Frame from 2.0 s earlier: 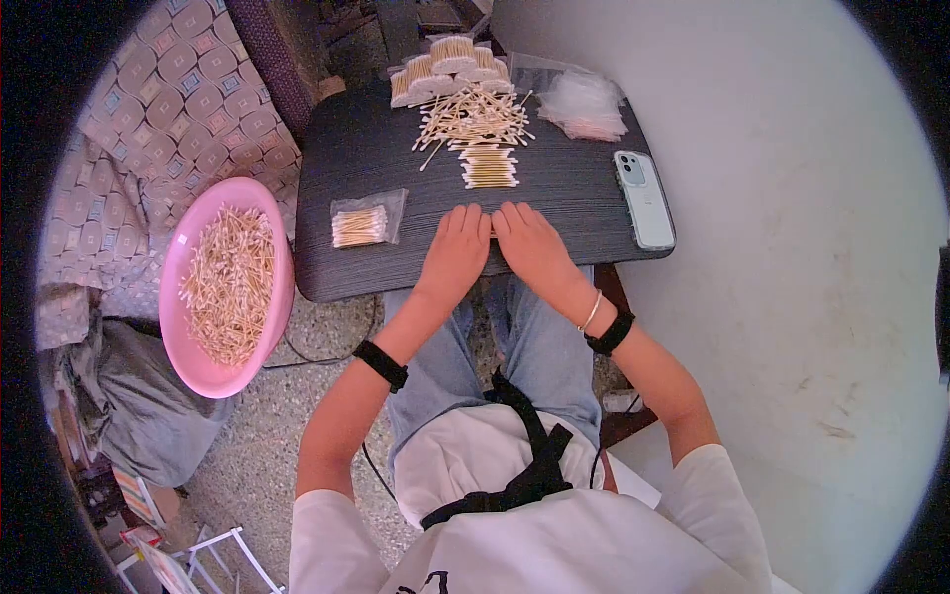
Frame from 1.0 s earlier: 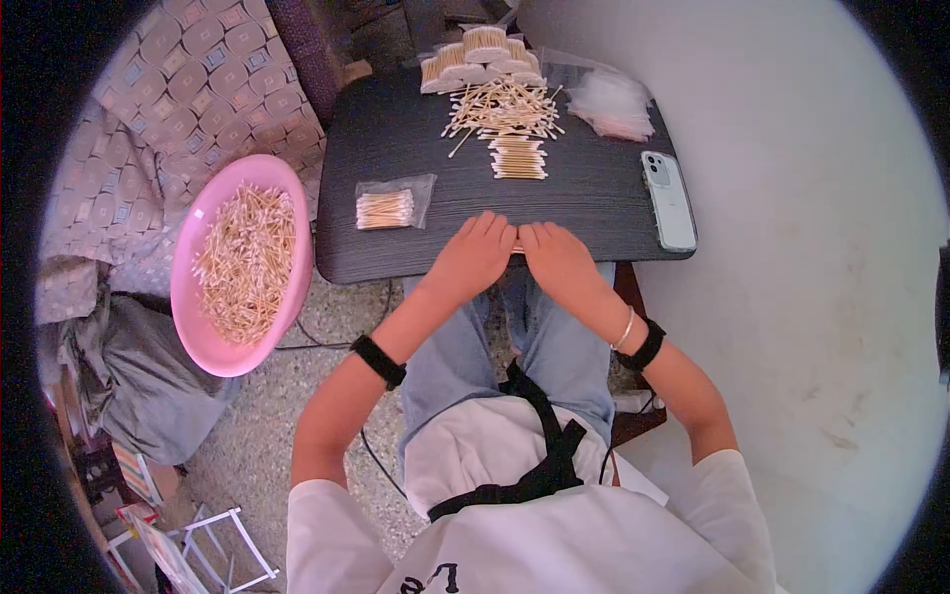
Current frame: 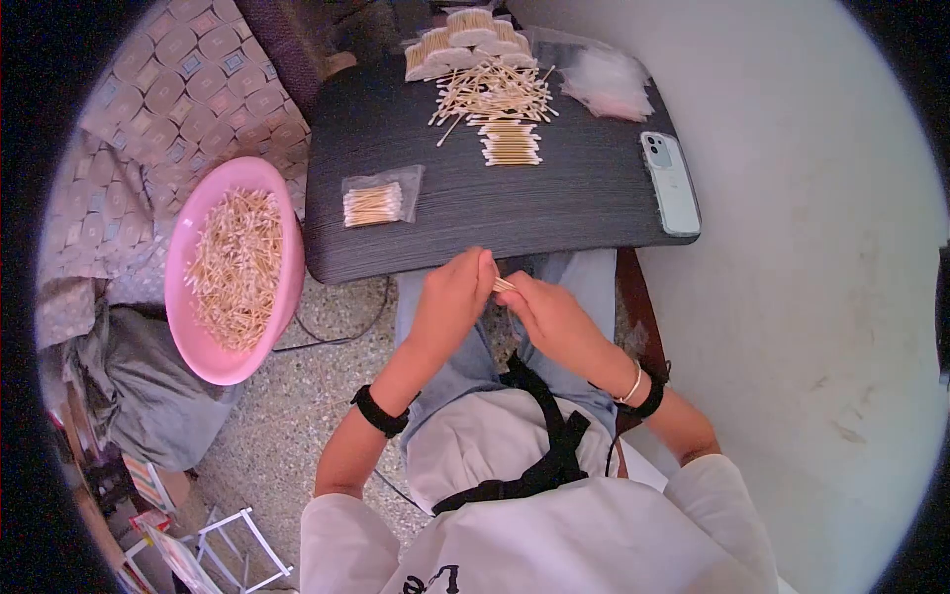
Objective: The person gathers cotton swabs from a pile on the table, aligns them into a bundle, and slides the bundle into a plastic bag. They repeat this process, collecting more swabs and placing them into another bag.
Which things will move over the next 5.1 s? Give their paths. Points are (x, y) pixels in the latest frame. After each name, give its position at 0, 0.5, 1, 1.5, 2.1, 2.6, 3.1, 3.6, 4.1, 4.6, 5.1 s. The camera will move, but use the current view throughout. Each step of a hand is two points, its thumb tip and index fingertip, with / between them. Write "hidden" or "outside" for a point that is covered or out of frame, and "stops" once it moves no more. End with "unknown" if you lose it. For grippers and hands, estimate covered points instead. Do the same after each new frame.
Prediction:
clear plastic bag of cotton swabs: (378, 200) (380, 198) (394, 221) (402, 232) (398, 229) (404, 234) (400, 235) (398, 232) (390, 218) stops
bundle of cotton swabs: (503, 285) (500, 270) (463, 259) (443, 237) hidden hidden hidden hidden hidden hidden hidden
bundle of cotton swabs: (512, 150) (512, 150) (512, 150) (512, 150) (512, 150) (512, 150) (512, 150) (512, 150) (507, 151) (505, 186) (507, 189)
left hand: (490, 258)/(482, 270) (416, 202)/(390, 187) (417, 239)/(418, 226) (420, 242)/(421, 220) (430, 246)/(431, 218) (460, 249)/(439, 224) (428, 238)/(426, 216) (422, 239)/(420, 209) (452, 231)/(453, 185) (500, 208)/(488, 165) (494, 206)/(491, 173)
right hand: (501, 299)/(512, 296) (513, 282)/(518, 286) (475, 272)/(488, 275) (452, 249)/(467, 249) (442, 238)/(449, 226) (447, 225)/(452, 217) (449, 227)/(458, 220) (453, 224)/(454, 208) (495, 182)/(517, 134) (513, 211)/(512, 169) (523, 208)/(512, 178)

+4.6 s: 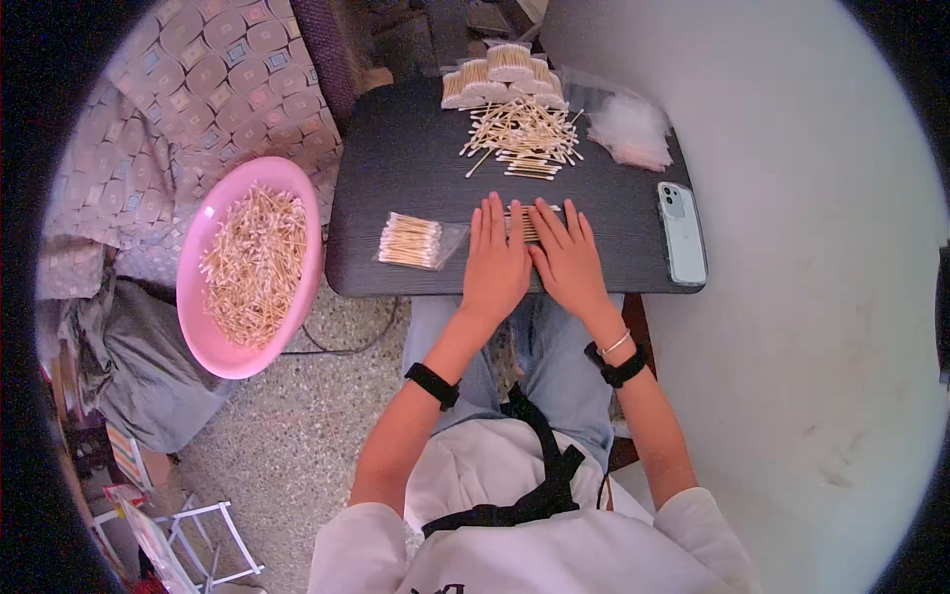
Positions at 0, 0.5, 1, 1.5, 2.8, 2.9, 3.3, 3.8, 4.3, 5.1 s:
clear plastic bag of cotton swabs: (416, 242) (416, 242) (416, 242) (416, 242) (416, 242) (416, 242) (417, 237) (417, 242) (431, 262) (431, 260)
bundle of cotton swabs: (527, 224) (528, 227) (530, 238) (531, 247) (505, 334) (506, 337) (486, 274) (476, 271) (464, 270) (460, 264)
left hand: (520, 245)/(514, 202) (514, 242)/(515, 210) (515, 253)/(522, 227) (514, 253)/(516, 237) (508, 296)/(484, 311) (503, 297)/(483, 308) (441, 259)/(430, 250) (447, 268)/(440, 261) (455, 287)/(452, 279) (456, 288)/(460, 274)
right hand: (532, 248)/(536, 208) (542, 247)/(534, 217) (538, 254)/(538, 238) (537, 254)/(539, 243) (508, 311)/(487, 345) (505, 316)/(491, 344) (499, 286)/(502, 293) (482, 284)/(493, 286) (476, 289)/(490, 291) (468, 270)/(476, 264)

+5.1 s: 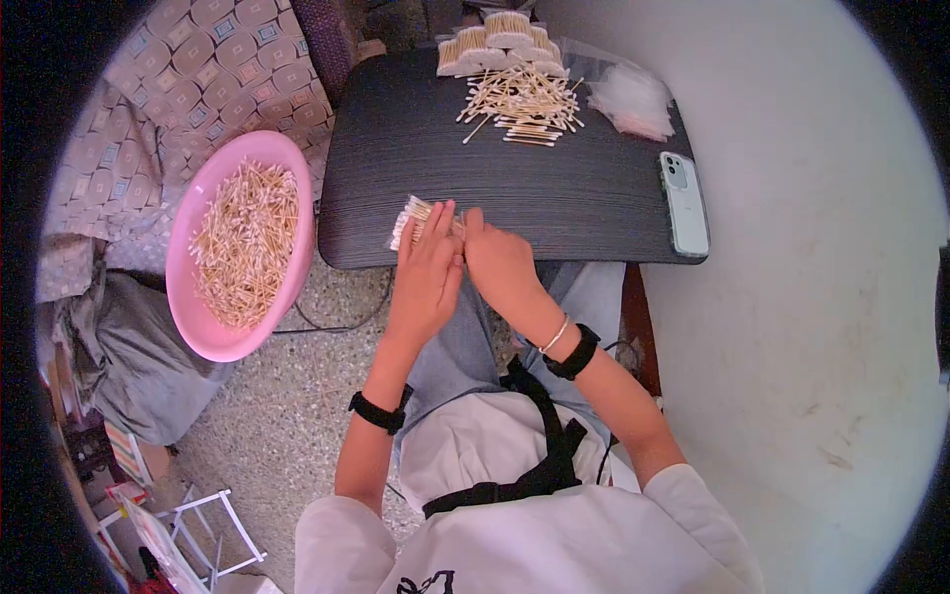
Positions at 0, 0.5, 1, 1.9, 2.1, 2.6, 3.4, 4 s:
left hand: (455, 256)/(459, 241) (454, 246)/(454, 223) (454, 246)/(453, 240) (438, 250)/(435, 251) (454, 255)/(445, 231) (456, 241)/(444, 216) (408, 308)/(408, 304) (463, 288)/(458, 288)

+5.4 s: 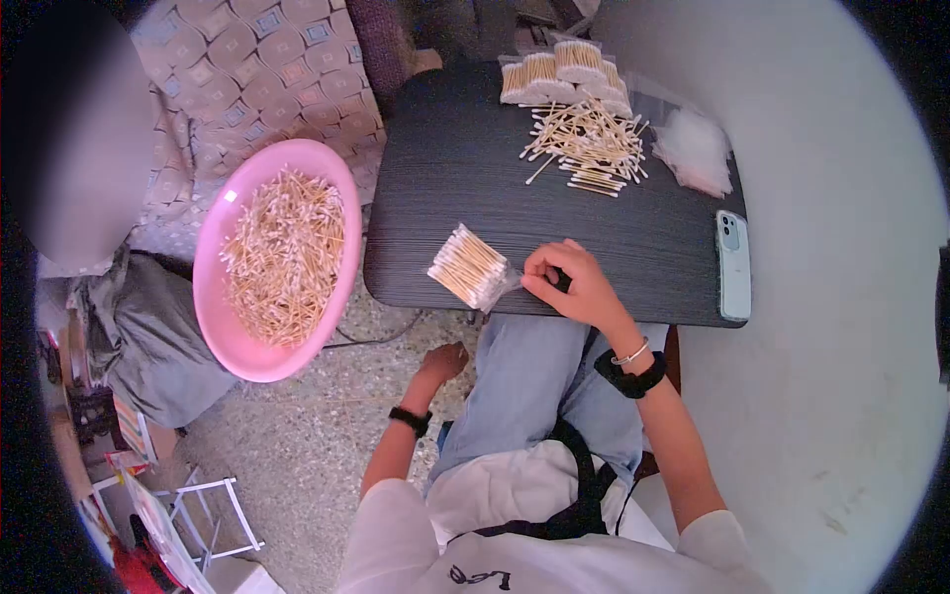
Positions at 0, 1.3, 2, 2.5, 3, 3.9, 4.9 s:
clear plastic bag of cotton swabs: (473, 269) (484, 274) (538, 249) (531, 248) (531, 250) (525, 247) (536, 240)
left hand: (464, 354)/(460, 352) (483, 255)/(493, 233) (533, 244)/(532, 224) (514, 240)/(529, 229) (520, 242)/(535, 232) (523, 227)/(535, 220) (535, 246)/(529, 213)
right hand: (522, 284)/(533, 277) (517, 267)/(520, 260) (539, 244)/(532, 224) (546, 233)/(539, 224) (536, 240)/(537, 225) (550, 225)/(542, 219) (537, 243)/(540, 215)

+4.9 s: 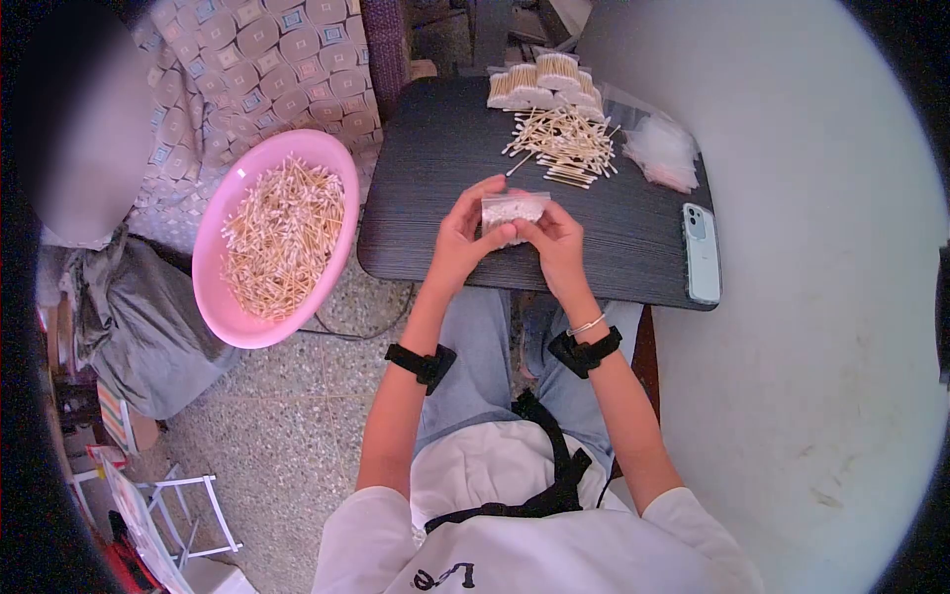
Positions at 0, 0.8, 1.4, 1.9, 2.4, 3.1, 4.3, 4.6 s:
clear plastic bag of cotton swabs: (514, 217) (508, 215) (517, 219) (467, 216) (457, 215) stops
small bunch of cotton swabs: (570, 175) (570, 175) (570, 175) (574, 175) (559, 194) (561, 193) (572, 204) (571, 207)
left hand: (512, 219)/(508, 192) (508, 219)/(504, 198) (515, 227)/(508, 201) (453, 212)/(455, 186) (551, 236)/(560, 198) (553, 200)/(545, 167) (561, 211)/(562, 183) (559, 212)/(555, 188)
right hand: (514, 219)/(517, 196) (515, 220)/(512, 208) (533, 209)/(523, 204) (542, 196)/(573, 161) (555, 213)/(563, 184) (553, 197)/(569, 159) (588, 193)/(585, 186) (591, 195)/(590, 189)

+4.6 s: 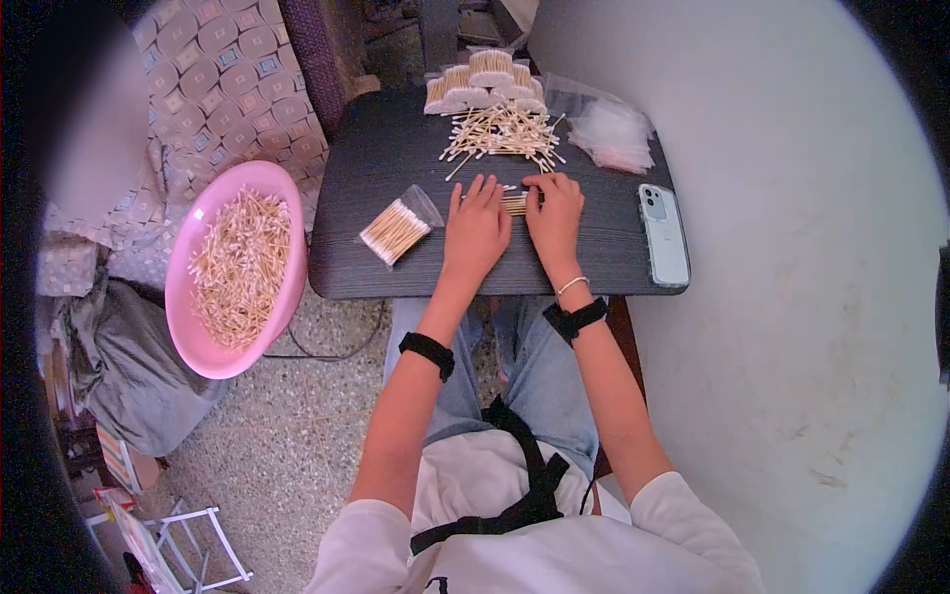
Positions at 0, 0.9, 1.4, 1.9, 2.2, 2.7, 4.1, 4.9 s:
right hand: (534, 188)/(532, 182) (527, 193)/(527, 187) (535, 182)/(536, 177) (532, 186)/(527, 171) (541, 184)/(544, 176) (569, 190)/(571, 187) (547, 196)/(535, 189) (534, 199)/(525, 173)

